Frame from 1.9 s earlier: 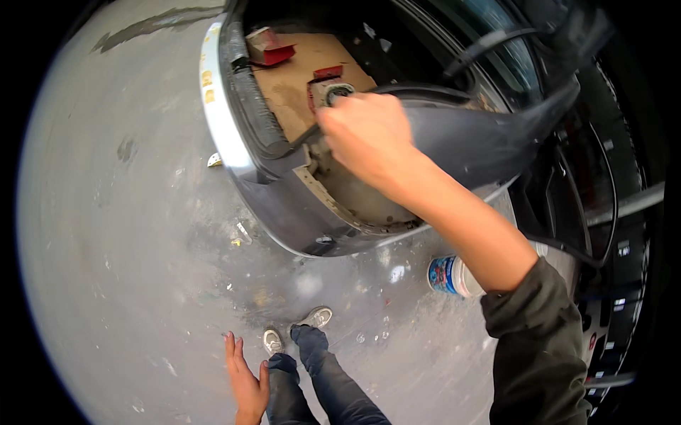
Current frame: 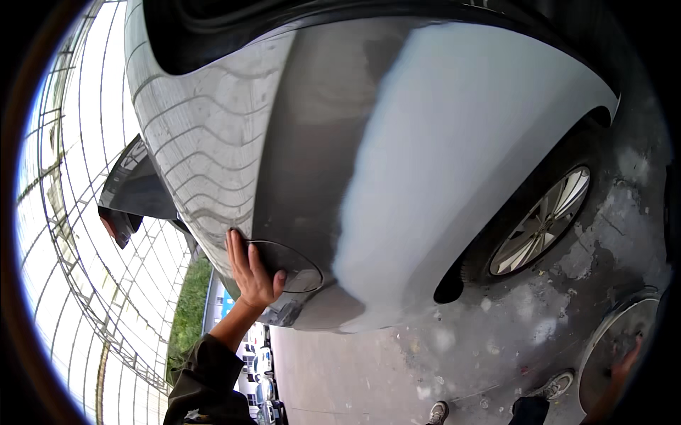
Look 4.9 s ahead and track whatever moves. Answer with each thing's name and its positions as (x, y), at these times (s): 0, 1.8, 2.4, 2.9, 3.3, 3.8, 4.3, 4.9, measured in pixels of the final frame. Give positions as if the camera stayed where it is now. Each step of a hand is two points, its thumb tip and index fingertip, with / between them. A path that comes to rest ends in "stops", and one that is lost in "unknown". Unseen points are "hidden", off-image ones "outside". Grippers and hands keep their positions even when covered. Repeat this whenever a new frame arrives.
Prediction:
dark green sandpaper sheet: hidden (342, 310) (302, 285) (313, 230) (297, 223) (280, 240) (323, 117) (349, 88)
left hand: (282, 268)/(252, 237) (263, 255)/(240, 237) (255, 262)/(234, 242) (253, 265)/(235, 244) stops
right hand: (637, 336)/(631, 333) (337, 314)/(344, 296) (317, 284)/(293, 257) (295, 234)/(335, 208) (282, 234)/(311, 202) (281, 248)/(282, 207) (311, 137)/(331, 79) (355, 123)/(339, 44)

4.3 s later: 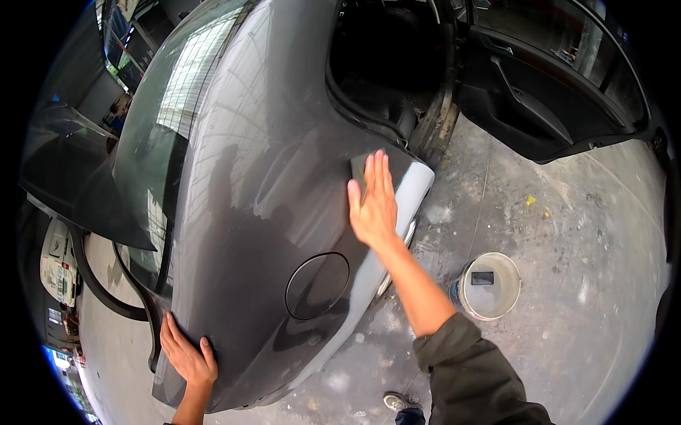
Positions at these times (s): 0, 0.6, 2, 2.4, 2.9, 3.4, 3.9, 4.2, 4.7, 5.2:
dark green sandpaper sheet: (363, 173) (386, 164) (314, 206) (288, 256) (280, 321) (306, 280) (293, 328) (290, 311) (319, 263) (296, 280)
right hand: (350, 183)/(373, 155) (380, 181)/(391, 143) (291, 221)/(334, 184) (279, 269)/(309, 229) (266, 329)/(302, 297) (296, 293)/(327, 265) (289, 344)/(304, 307) (280, 325)/(306, 289) (312, 277)/(338, 248) (287, 299)/(314, 265)

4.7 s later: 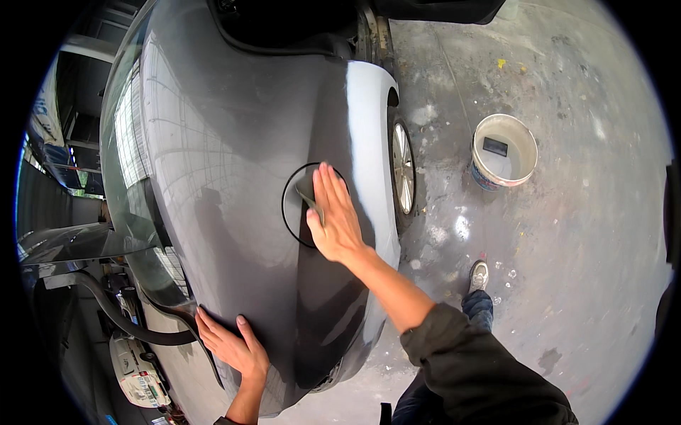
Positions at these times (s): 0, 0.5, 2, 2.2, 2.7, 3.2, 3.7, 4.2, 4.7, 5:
dark green sandpaper sheet: (311, 193) (296, 217) (310, 263) (292, 264) (290, 251) (294, 199) (320, 239) (291, 269) (299, 190) (312, 216)
right hand: (311, 210)/(321, 171) (297, 240)/(305, 195) (308, 285)/(322, 242) (298, 287)/(294, 240) (296, 274)/(300, 221) (303, 222)/(304, 175) (321, 264)/(335, 225) (282, 300)/(301, 237) (293, 210)/(313, 167) (306, 231)/(321, 190)

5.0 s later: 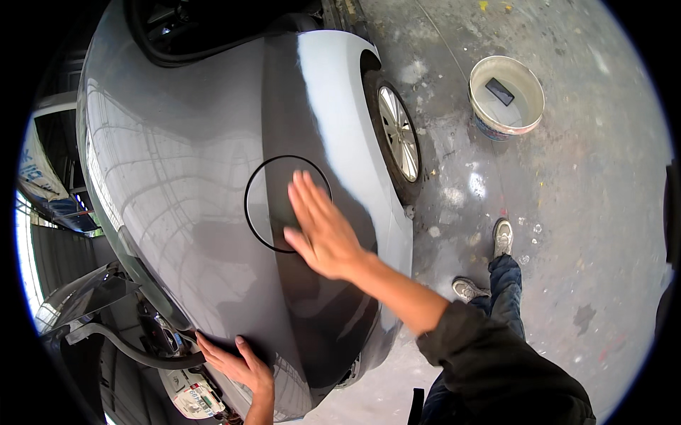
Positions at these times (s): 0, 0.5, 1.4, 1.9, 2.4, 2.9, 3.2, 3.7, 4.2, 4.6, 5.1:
dark green sandpaper sheet: (289, 216) (303, 234) (272, 206) (348, 237) (371, 216) (366, 192) (303, 162) (303, 202) (297, 195) (290, 169) (298, 211)
round gray fuel door: (287, 203) (287, 203) (287, 203) (287, 203) (287, 203) (297, 207) (299, 210) (296, 211) (297, 215) (302, 214) (295, 197)
left hand: (234, 339)/(196, 333) (234, 338)/(195, 335) (238, 335)/(197, 329) (245, 333)/(203, 329) (319, 295)/(289, 268) (303, 238)/(294, 236) (306, 243)/(298, 234) (308, 247)/(300, 237) (311, 248)/(297, 233) (314, 248)/(301, 235) (321, 245)/(308, 230)
right hand: (286, 234)/(294, 185) (297, 251)/(315, 210) (274, 229)/(277, 179) (351, 231)/(343, 207) (383, 186)/(360, 191) (349, 171)/(344, 172) (274, 164)/(290, 162) (280, 208)/(295, 204) (271, 202)/(288, 198) (267, 181)/(286, 179) (275, 215)/(295, 213)

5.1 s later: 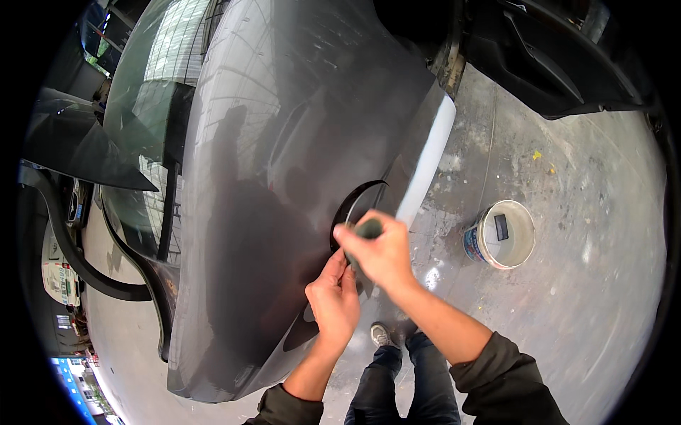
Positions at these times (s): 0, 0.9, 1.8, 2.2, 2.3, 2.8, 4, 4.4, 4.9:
dark green sandpaper sheet: (365, 234) (404, 248) (383, 210) (391, 204) (392, 212) (380, 260) (404, 267) (340, 212) (319, 261)
round gray fuel door: (364, 218) (374, 229) (374, 235) (375, 232) (373, 231) (367, 233) (360, 224) (362, 218) (356, 217)
left hand: (351, 268)/(345, 247) (352, 259)/(346, 247) (356, 268)/(346, 254) (353, 266)/(344, 253) (351, 265)/(343, 251) (341, 260)/(335, 255) (305, 214)/(328, 213) (295, 211)/(335, 220) (283, 213)/(319, 217)
right hand: (343, 222)/(358, 231) (391, 256)/(400, 251) (395, 211)/(374, 189) (400, 212)/(386, 189) (397, 213)/(388, 195) (378, 244)/(380, 234) (384, 267)/(401, 269) (314, 235)/(363, 193) (296, 273)/(343, 226)

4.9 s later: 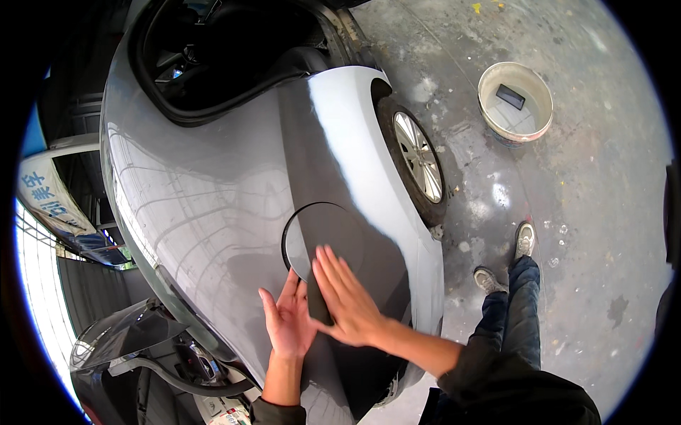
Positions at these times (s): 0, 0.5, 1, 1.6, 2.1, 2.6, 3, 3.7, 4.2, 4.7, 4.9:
dark green sandpaper sheet: (319, 294) (314, 270) (319, 255) (332, 238) (351, 287) (319, 236) (307, 250) (319, 236) (356, 244) (332, 319) (307, 242)
right hand: (308, 315)/(319, 255) (306, 296)/(311, 233) (311, 289)/(325, 227) (324, 271)/(336, 216) (338, 294)/(351, 243) (310, 269)/(324, 209) (303, 284)/(309, 224) (321, 261)/(321, 210) (338, 264)/(352, 219) (318, 338)/(322, 271) (299, 285)/(311, 217)

